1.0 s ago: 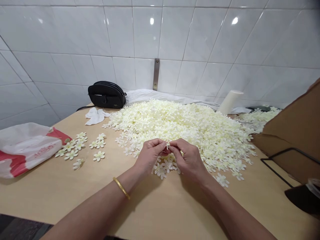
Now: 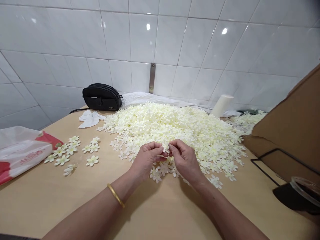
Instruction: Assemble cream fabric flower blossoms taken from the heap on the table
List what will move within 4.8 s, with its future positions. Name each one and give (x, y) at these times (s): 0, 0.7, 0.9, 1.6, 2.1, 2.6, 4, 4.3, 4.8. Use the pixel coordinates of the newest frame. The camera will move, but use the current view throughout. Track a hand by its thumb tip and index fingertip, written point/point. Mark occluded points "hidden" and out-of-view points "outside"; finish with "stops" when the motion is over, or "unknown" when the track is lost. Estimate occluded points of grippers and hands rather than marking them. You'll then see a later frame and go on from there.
right hand: (172, 146)/(170, 151) (172, 148)/(166, 148) (168, 150)/(161, 149) (171, 151)/(165, 157) (170, 151)/(168, 159) (193, 135)/(187, 135) (170, 150)/(164, 155) (171, 149)/(166, 154) (188, 136)/(183, 135)

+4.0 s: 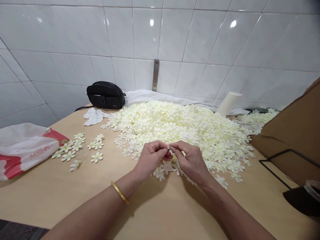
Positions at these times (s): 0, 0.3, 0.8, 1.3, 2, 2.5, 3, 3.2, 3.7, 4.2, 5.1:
right hand: (174, 148)/(168, 152) (175, 147)/(170, 152) (193, 134)/(188, 133) (181, 142)/(174, 136) (172, 149)/(166, 153) (173, 148)/(168, 154) (173, 148)/(166, 152) (173, 148)/(167, 152) (173, 149)/(166, 151) (172, 148)/(165, 150) (177, 144)/(176, 149)

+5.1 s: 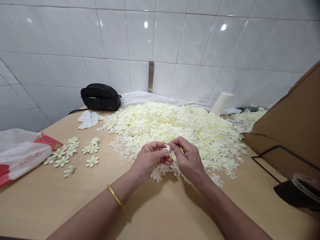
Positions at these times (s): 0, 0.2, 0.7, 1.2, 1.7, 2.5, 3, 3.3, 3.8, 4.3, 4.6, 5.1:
cream fabric blossom: (169, 148) (168, 149) (163, 148) (164, 150) (165, 149) (163, 148) (164, 149) (165, 149) (165, 149) (163, 145) (163, 147) (163, 150)
left hand: (170, 151)/(168, 149) (168, 150)/(165, 149) (166, 146)/(163, 152) (165, 147)/(164, 153) (166, 147)/(166, 152) (166, 149)/(162, 152) (166, 151)/(167, 153) (166, 149)/(165, 150) (167, 152)/(164, 155) (163, 142)/(164, 150) (164, 147)/(163, 148) (165, 150)/(164, 152)
right hand: (173, 145)/(171, 150) (171, 144)/(171, 150) (170, 148)/(162, 147) (169, 148)/(163, 149) (169, 150)/(162, 151) (171, 151)/(162, 147) (169, 151)/(163, 155) (170, 149)/(164, 150) (170, 150)/(165, 152) (174, 149)/(166, 142) (173, 152)/(163, 146) (170, 151)/(161, 148)

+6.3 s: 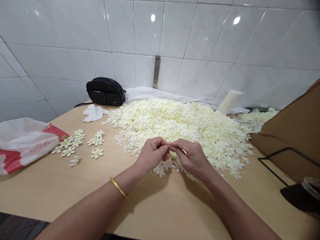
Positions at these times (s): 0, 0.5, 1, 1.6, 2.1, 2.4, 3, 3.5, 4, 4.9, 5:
cream fabric blossom: (169, 147) (169, 144) (173, 132) (189, 131) (174, 137) (169, 142) (163, 142) (174, 127) (179, 140) stops
left hand: (170, 147)/(169, 150) (169, 146)/(169, 149) (174, 134)/(172, 137) (191, 130)/(191, 136) (176, 138)/(175, 140) (171, 143)/(170, 146) (164, 143)/(163, 147) (175, 126)/(171, 133) (180, 141)/(180, 146) stops
right hand: (174, 148)/(165, 149) (173, 146)/(166, 146) (197, 129)/(194, 130) (193, 136)/(185, 131) (183, 142)/(172, 137) (175, 144)/(168, 144) (187, 136)/(184, 140) (196, 137)/(191, 135) (185, 142)/(181, 137) (182, 141)/(183, 148) (182, 141)/(183, 149)

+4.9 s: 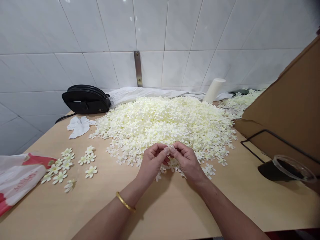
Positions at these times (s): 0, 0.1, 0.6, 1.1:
right hand: (172, 149)/(173, 155) (172, 149)/(173, 156) (173, 148)/(172, 154) (179, 145)/(176, 148)

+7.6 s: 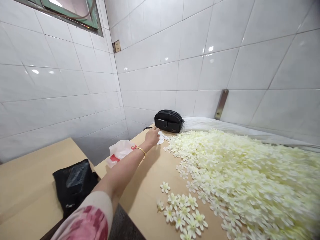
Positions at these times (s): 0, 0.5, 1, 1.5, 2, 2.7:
crumpled white tissue: (162, 137) (153, 156) (139, 185) (145, 199) (155, 182) (166, 165)
small group of finished cream blossoms: (184, 214) (184, 214) (184, 214) (188, 212) (202, 216) (204, 214)

